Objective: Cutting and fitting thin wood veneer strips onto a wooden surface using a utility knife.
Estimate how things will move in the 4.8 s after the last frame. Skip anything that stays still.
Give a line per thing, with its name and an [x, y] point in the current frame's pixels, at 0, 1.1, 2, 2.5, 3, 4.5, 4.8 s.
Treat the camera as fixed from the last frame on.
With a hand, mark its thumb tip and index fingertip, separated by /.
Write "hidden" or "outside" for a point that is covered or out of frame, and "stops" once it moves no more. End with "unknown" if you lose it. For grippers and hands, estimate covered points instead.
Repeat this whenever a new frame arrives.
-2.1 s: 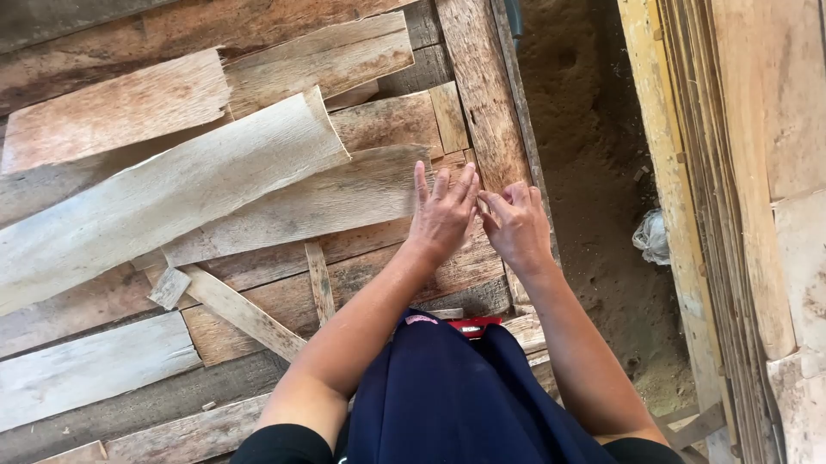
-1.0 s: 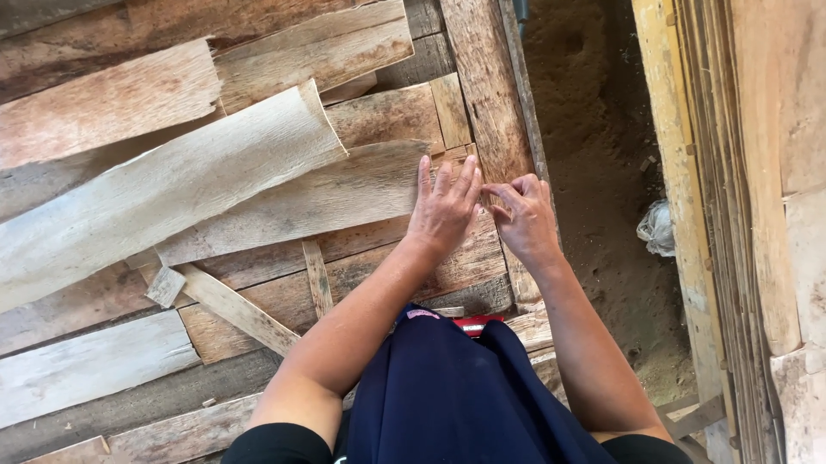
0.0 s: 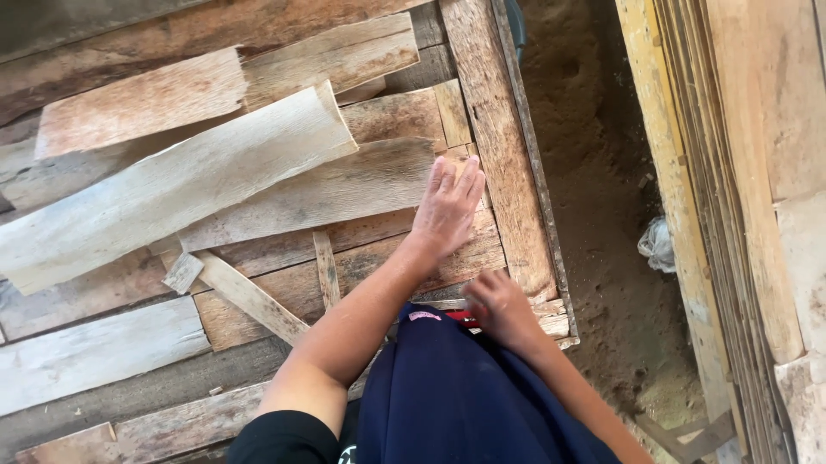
red utility knife: [462, 317] [455, 173] [399, 65] [376, 153] [325, 333] [361, 162] [362, 224]
long wide cream veneer sheet: [178, 187] [178, 187] [178, 187] [178, 187] [178, 187] [190, 192] [174, 225]
narrow beige veneer strip: [252, 299] [252, 299] [252, 299] [252, 299] [253, 319] [278, 307] [278, 307]
left hand: [470, 206]/[481, 174] [289, 226]/[295, 220] [288, 234]/[301, 237] [241, 285]/[213, 298] [248, 296]/[211, 294] [197, 249]/[201, 245] [116, 254]/[122, 284]
right hand: [470, 303]/[467, 295] [438, 159]/[436, 151] [383, 61]/[390, 51] [365, 161]/[366, 160] [334, 341]/[327, 325] [342, 146]/[356, 144] [347, 207]/[358, 207]

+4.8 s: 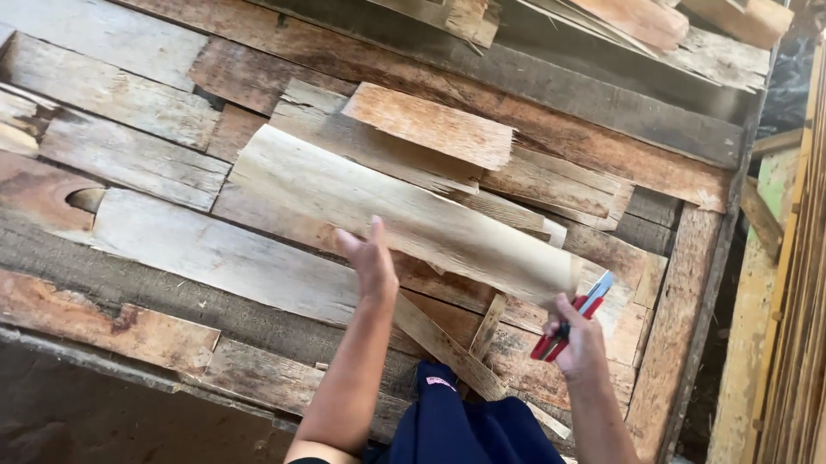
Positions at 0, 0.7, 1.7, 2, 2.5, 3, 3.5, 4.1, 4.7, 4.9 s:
red utility knife: [572, 320] [621, 335] [809, 356] [789, 313] [799, 288] [804, 279] [793, 253] [696, 244] [705, 255] [708, 264]
orange-brown veneer strip with a ragged end: [429, 125] [453, 122] [715, 266] [688, 249] [701, 238] [701, 238] [698, 235] [707, 236] stops
long wide cream veneer sheet: [403, 217] [412, 232] stops
left hand: [381, 216]/[339, 232] [440, 132]/[456, 126] [625, 300]/[628, 267] [620, 265]/[636, 229] [631, 244]/[664, 223] [646, 251]/[678, 228] [649, 259]/[677, 225] [661, 242]/[685, 221] [658, 246]/[681, 220] [656, 248]/[677, 222]
right hand: [559, 297]/[565, 302] [595, 324]/[605, 316] [800, 328]/[817, 327] [773, 291]/[785, 289] [777, 268]/[791, 266] [782, 260]/[793, 259] [799, 236]/[791, 240] [697, 223]/[698, 223] [705, 220]/[700, 223] [703, 227]/[704, 234]

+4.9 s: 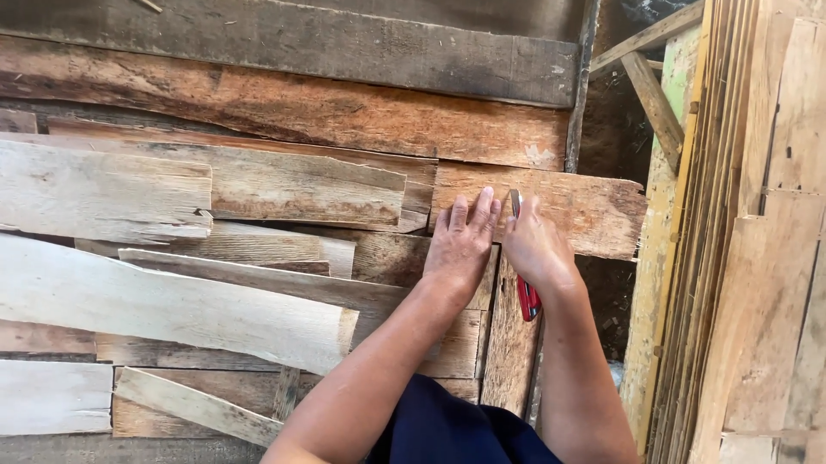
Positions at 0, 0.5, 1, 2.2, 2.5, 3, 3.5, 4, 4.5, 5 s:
red utility knife: [524, 264] [514, 308] [525, 241] [523, 296] [515, 319] [628, 288] [701, 420] outside [424, 456] [419, 450]
orange-brown veneer strip with a ragged end: [539, 210] [538, 210] [539, 211] [537, 211] [537, 210] [538, 209] [586, 333] [443, 423] [443, 416] [446, 408]
left hand: [480, 240]/[496, 205] [482, 239]/[497, 204] [479, 242]/[497, 207] [481, 241]/[495, 203] [482, 240]/[495, 205] [477, 249]/[494, 207] [466, 366]/[531, 325] [373, 463]/[381, 408] [407, 440]/[388, 385] [407, 444]/[395, 381]
right hand: [512, 219]/[523, 220] [512, 264]/[512, 263] [518, 207]/[529, 192] [502, 251]/[512, 250] [514, 275]/[512, 270] [616, 251]/[648, 252] [696, 383]/[722, 388] outside [406, 439]/[419, 432] [404, 420]/[416, 416]

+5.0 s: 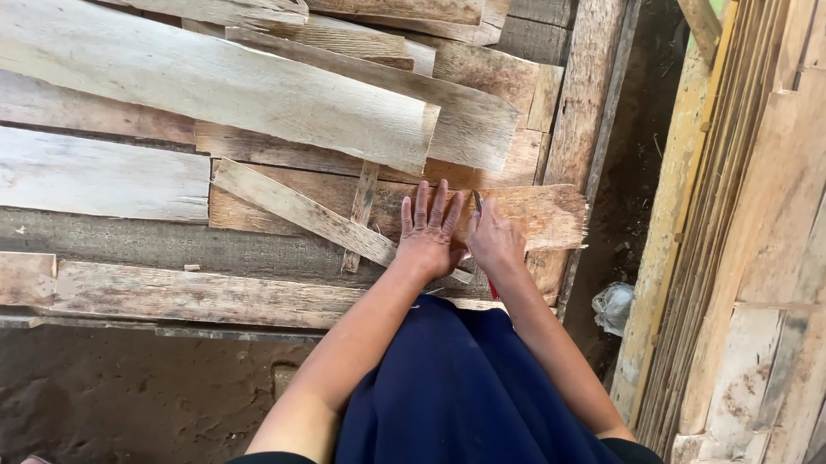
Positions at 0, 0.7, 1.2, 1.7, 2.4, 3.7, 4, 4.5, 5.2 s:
red utility knife: [485, 245] [496, 303] [485, 278] [489, 240] [503, 275] [495, 263] [493, 248] [504, 275] [486, 281]
right hand: [473, 215]/[481, 219] [481, 258]/[485, 257] [480, 282]/[485, 288] [476, 210]/[482, 220] [482, 212]/[487, 215] [483, 252]/[489, 262] [474, 217]/[482, 226] [481, 219]/[486, 223] [484, 285]/[487, 289]

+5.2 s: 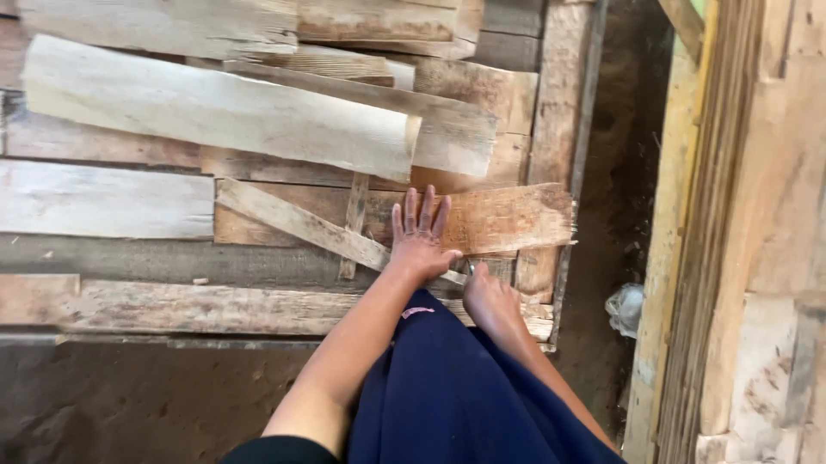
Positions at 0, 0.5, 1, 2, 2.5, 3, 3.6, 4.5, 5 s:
red utility knife: [472, 276] [476, 284] [476, 284] [476, 284] [476, 284] [476, 284] [476, 284] [487, 280] [468, 236]
orange-brown veneer strip with a ragged end: [497, 219] [493, 219] [490, 220] [499, 219] [502, 223] [559, 240] [528, 236] [365, 165] [365, 165]
left hand: [460, 257]/[446, 200] [462, 248]/[449, 201] [464, 253]/[449, 202] [468, 242]/[457, 199] [466, 242]/[455, 198] [465, 245]/[454, 199] [440, 230]/[439, 186] [437, 246]/[437, 209] [448, 254]/[440, 210]
right hand: [472, 281]/[477, 286] [476, 262]/[489, 259] [553, 213]/[564, 215] [551, 216]/[566, 214] [551, 216]/[574, 213] [598, 244]/[606, 239] [580, 235]/[589, 233] [489, 301]/[497, 282] [472, 256]/[473, 218]

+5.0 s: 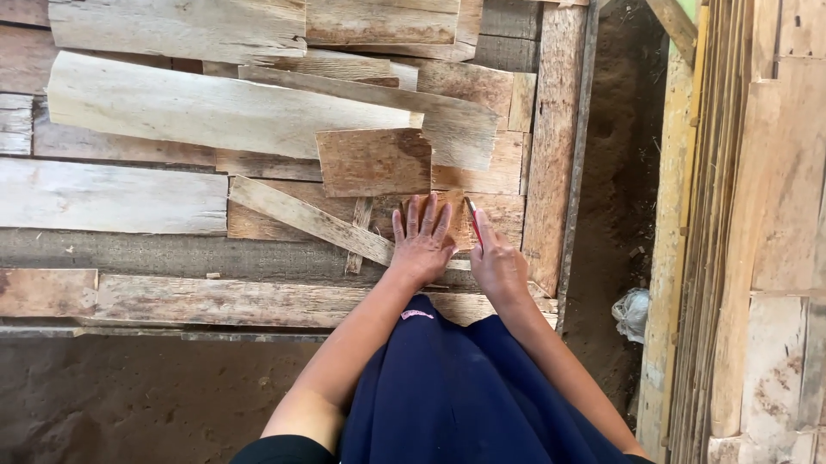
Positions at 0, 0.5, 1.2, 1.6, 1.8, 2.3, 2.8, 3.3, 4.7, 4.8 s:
red utility knife: [476, 227] [476, 255] [475, 227] [479, 261] [479, 267] [484, 227] [479, 256] [486, 274] [481, 270] hidden
small square orange-brown veneer piece: [445, 223] [443, 222] [446, 221] [445, 223] [444, 224] [447, 224] [444, 222] [444, 221] [512, 160] [505, 159]
left hand: [456, 250]/[448, 207] [457, 250]/[449, 208] [457, 248]/[450, 208] [458, 249]/[449, 208] [459, 250]/[449, 210] [458, 248]/[449, 209] [457, 249]/[449, 208] [458, 248]/[449, 205] [480, 177]/[479, 167] [476, 172]/[471, 165]
right hand: [480, 248]/[480, 212] [485, 291]/[481, 252] [481, 262]/[480, 222] [490, 303]/[485, 263] [490, 307]/[484, 268] [489, 256]/[485, 216] [488, 296]/[485, 259] [493, 302]/[486, 265] [534, 204]/[539, 184] [541, 195]/[536, 189]

